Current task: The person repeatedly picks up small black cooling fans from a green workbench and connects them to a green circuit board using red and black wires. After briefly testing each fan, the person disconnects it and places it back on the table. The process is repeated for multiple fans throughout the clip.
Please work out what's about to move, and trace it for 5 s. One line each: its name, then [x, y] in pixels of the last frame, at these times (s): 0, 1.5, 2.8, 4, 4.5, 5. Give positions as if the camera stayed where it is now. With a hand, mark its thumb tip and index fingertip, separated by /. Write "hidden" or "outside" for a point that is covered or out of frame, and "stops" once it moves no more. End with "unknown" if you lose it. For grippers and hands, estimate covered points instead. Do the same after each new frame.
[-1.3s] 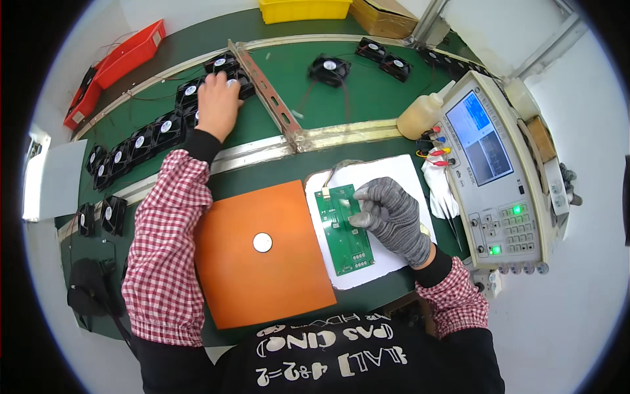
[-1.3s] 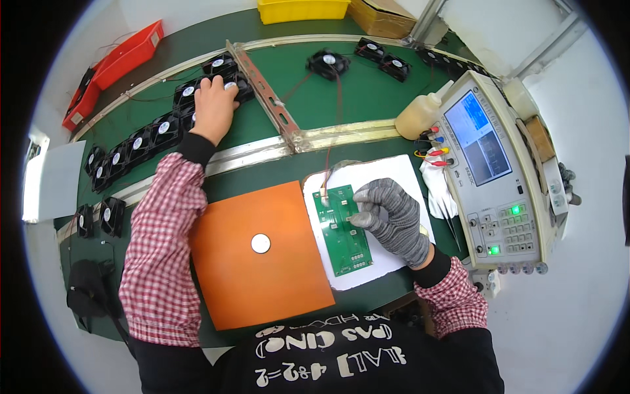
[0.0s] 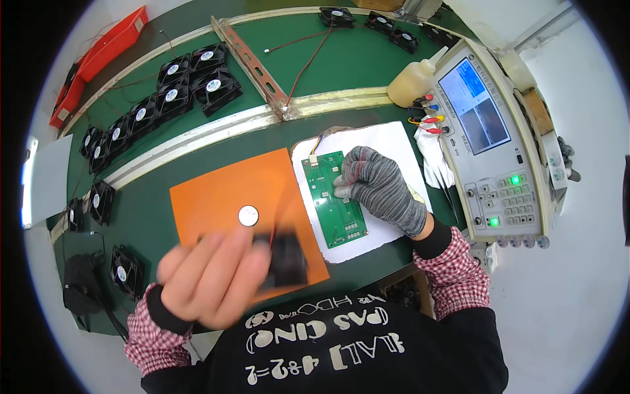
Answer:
black cooling fan: [274, 261] [392, 39] stops
black cooling fan: [217, 89] [261, 247] [183, 362] [345, 18] stops
black cooling fan: [174, 98] [174, 98] [174, 98] [171, 151] [254, 217] [263, 300]
left hand: [267, 293]/[245, 248] [247, 262]/[271, 252] [194, 353]/[234, 320] [178, 205]/[176, 197] [262, 251]/[245, 183] [271, 324]/[255, 265]
right hand: [337, 195]/[341, 184] [343, 227]/[323, 214] [339, 193]/[343, 184] [362, 178]/[353, 166] [343, 191]/[343, 180] [342, 192]/[347, 184]

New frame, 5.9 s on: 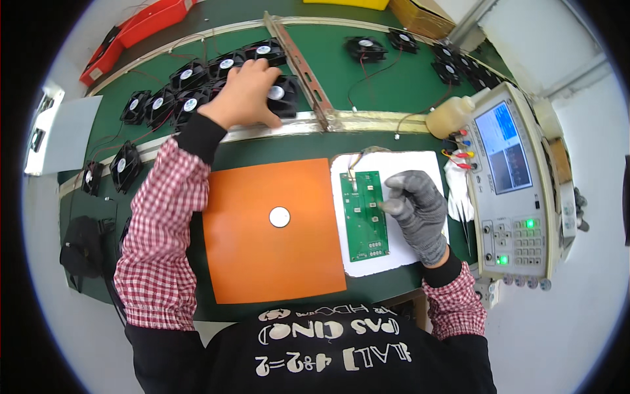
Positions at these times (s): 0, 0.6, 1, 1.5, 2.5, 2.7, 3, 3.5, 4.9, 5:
black cooling fan: [277, 96] [221, 157] [289, 229] [272, 337] [384, 61] [402, 48] stops
black cooling fan: [249, 113] [249, 113] [249, 113] [249, 113] [251, 114] [251, 115] [294, 165] [195, 143] [269, 278] [356, 134]
black cooling fan: [192, 106] [192, 106] [192, 106] [192, 106] [192, 106] [192, 106] [192, 106] [192, 106] [192, 106] [206, 112]
left hand: [277, 124]/[291, 72] [203, 159]/[229, 130] [273, 229]/[280, 176] [267, 318]/[270, 284] [287, 110]/[269, 72] [260, 131]/[257, 123] [289, 214]/[291, 213] [208, 200]/[208, 196] [263, 226]/[242, 167] [311, 143]/[332, 53]
right hand: [385, 201]/[396, 183] [393, 203]/[388, 190] [375, 210]/[375, 199] [369, 210]/[374, 201] [381, 201]/[387, 191] [378, 205]/[385, 182] [366, 212]/[351, 177] [393, 197]/[389, 187] [371, 210]/[375, 201] [377, 209]/[380, 199]

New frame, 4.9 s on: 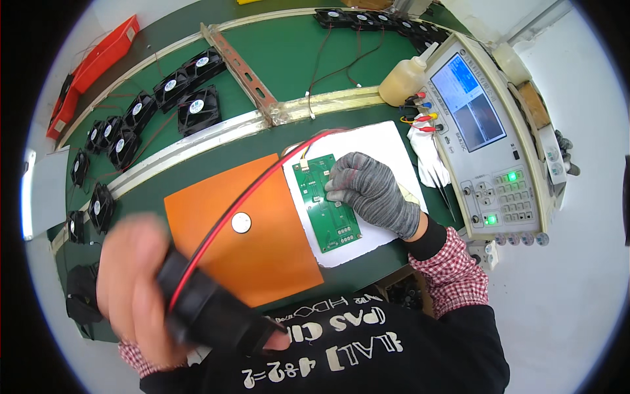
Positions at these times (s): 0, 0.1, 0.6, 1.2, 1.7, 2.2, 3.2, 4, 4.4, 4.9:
black cooling fan: [215, 305] [274, 127] [290, 25] stops
black cooling fan: [199, 109] [215, 121] [303, 182] [246, 243] [221, 204] [251, 237] [166, 347] [296, 34] stops
black cooling fan: [204, 65] [204, 65] [204, 65] [204, 65] [204, 65] [204, 65] [204, 65] [250, 117] [144, 160] [250, 227]
left hand: [199, 253]/[148, 206] [232, 152]/[210, 54] [284, 211]/[256, 114] [224, 188]/[235, 196] [193, 203]/[189, 189] [238, 278]/[266, 207] outside/[197, 303] [259, 144]/[265, 98] [163, 198]/[172, 169] [242, 248]/[224, 183]
right hand: [330, 199]/[331, 188] [335, 196]/[335, 185] [322, 236]/[317, 218] [309, 276]/[287, 223] [345, 188]/[344, 179] [335, 191]/[335, 184] [331, 198]/[331, 185] [346, 179]/[354, 146] [354, 182]/[343, 172] [334, 195]/[334, 184]

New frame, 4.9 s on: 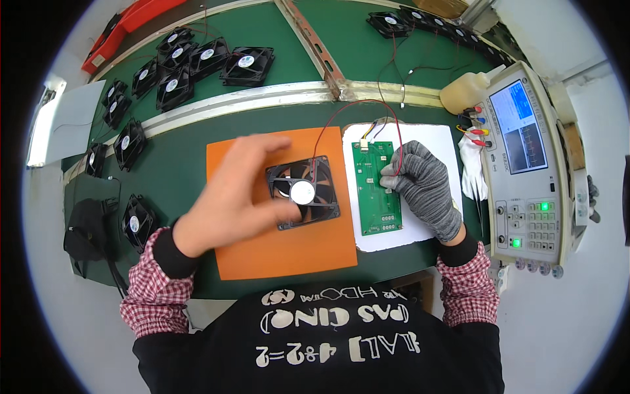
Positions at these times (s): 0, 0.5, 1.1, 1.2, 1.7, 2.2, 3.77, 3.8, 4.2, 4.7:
black cooling fan: [302, 192] [268, 355] [367, 36] [368, 34] [435, 11] stops
black cooling fan: [247, 65] [247, 65] [273, 124] [278, 134] [300, 183] [297, 189] [386, 21] [386, 21] [453, 25] [453, 25]
black cooling fan: [209, 57] [209, 57] [209, 57] [209, 57] [209, 57] [209, 57] hidden hidden hidden [298, 190]
left hand: [286, 213]/[285, 142] [228, 360]/[240, 301] [346, 87]/[330, 3] [305, 68]/[299, 35] [260, 203]/[263, 202] [293, 231]/[286, 186] [343, 76]/[338, 1] [325, 67]/[317, 8] [341, 218]/[385, 197] [303, 223]/[316, 157]
right hand: [384, 182]/[387, 171] [378, 181]/[388, 175] [383, 177]/[389, 170] [385, 172]/[391, 161] [394, 181]/[390, 161] [385, 179]/[387, 168] [387, 177]/[394, 167] [389, 175]/[396, 164] [381, 200]/[377, 174] [388, 176]/[386, 168]

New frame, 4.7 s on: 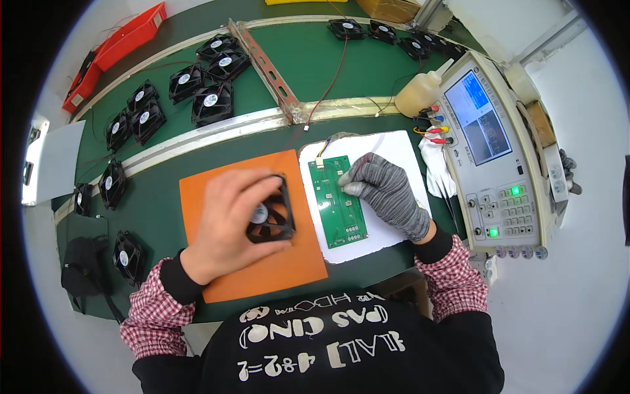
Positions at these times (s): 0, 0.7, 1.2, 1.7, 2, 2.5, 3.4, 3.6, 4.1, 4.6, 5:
black cooling fan: [262, 211] [240, 317] [328, 60] [351, 32] [351, 32] [351, 32] [351, 32] [351, 32] [351, 32] hidden hidden
black cooling fan: [213, 103] [213, 103] [188, 120] [164, 140] [150, 152] [271, 221] [170, 291] [211, 327] [268, 220] [264, 226] [280, 250]
utility knife: [400, 195] [400, 195] [400, 195] [400, 195] hidden hidden hidden hidden hidden [402, 184] [423, 184]
round white label sticker: [211, 100] [211, 100] hidden hidden hidden [275, 220] hidden hidden [265, 217] [274, 223] [293, 246]
left hand: [273, 241]/[272, 180] [231, 322]/[237, 266] [293, 122]/[287, 50] [320, 250]/[341, 218] [182, 160]/[152, 115] [288, 264]/[275, 182] [226, 315]/[248, 285] [226, 294]/[192, 264] [265, 247]/[286, 190] [280, 273]/[266, 179] [296, 290]/[276, 213]
right hand: [350, 189]/[347, 182] [346, 195]/[341, 188] [355, 186]/[354, 180] [341, 218]/[331, 192] [361, 177]/[352, 168] [348, 191]/[346, 186] [348, 194]/[344, 188] [347, 196]/[344, 189] [350, 192]/[343, 186] [402, 183]/[408, 164] [399, 192]/[399, 182]

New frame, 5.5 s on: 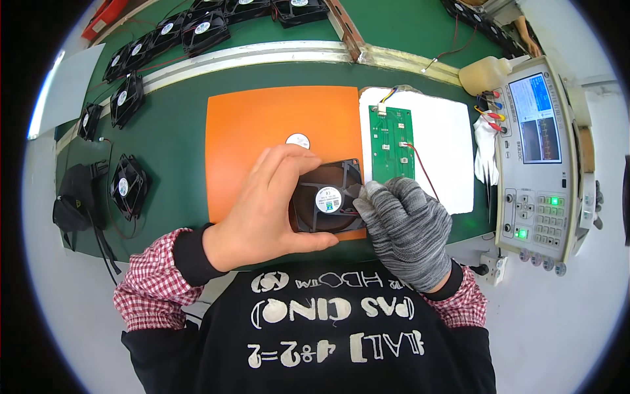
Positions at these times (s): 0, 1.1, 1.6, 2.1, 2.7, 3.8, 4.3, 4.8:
black cooling fan: [328, 198] [333, 194] [329, 201] [332, 196] [332, 200] [335, 202] [187, 275] [408, 4]
utility knife: [362, 197] [371, 225] [357, 240] [357, 239] [356, 203] [445, 145] [468, 159] hidden
round white label sticker: [329, 200] [342, 234] [322, 248] [323, 246] [332, 203] [329, 204] [379, 79] [411, 1]
left hand: [326, 237]/[318, 162] [333, 238]/[329, 232] [319, 200]/[319, 171] [325, 190]/[327, 161] [315, 238]/[329, 164] [328, 252]/[339, 177] [276, 250]/[294, 212] [317, 38]/outside
right hand: [363, 208]/[371, 187] [348, 243]/[375, 222] [335, 256]/[353, 237] [339, 251]/[349, 232] [355, 214]/[359, 193] [447, 149]/[453, 135] [395, 152]/[397, 145] [423, 140]/[437, 123]

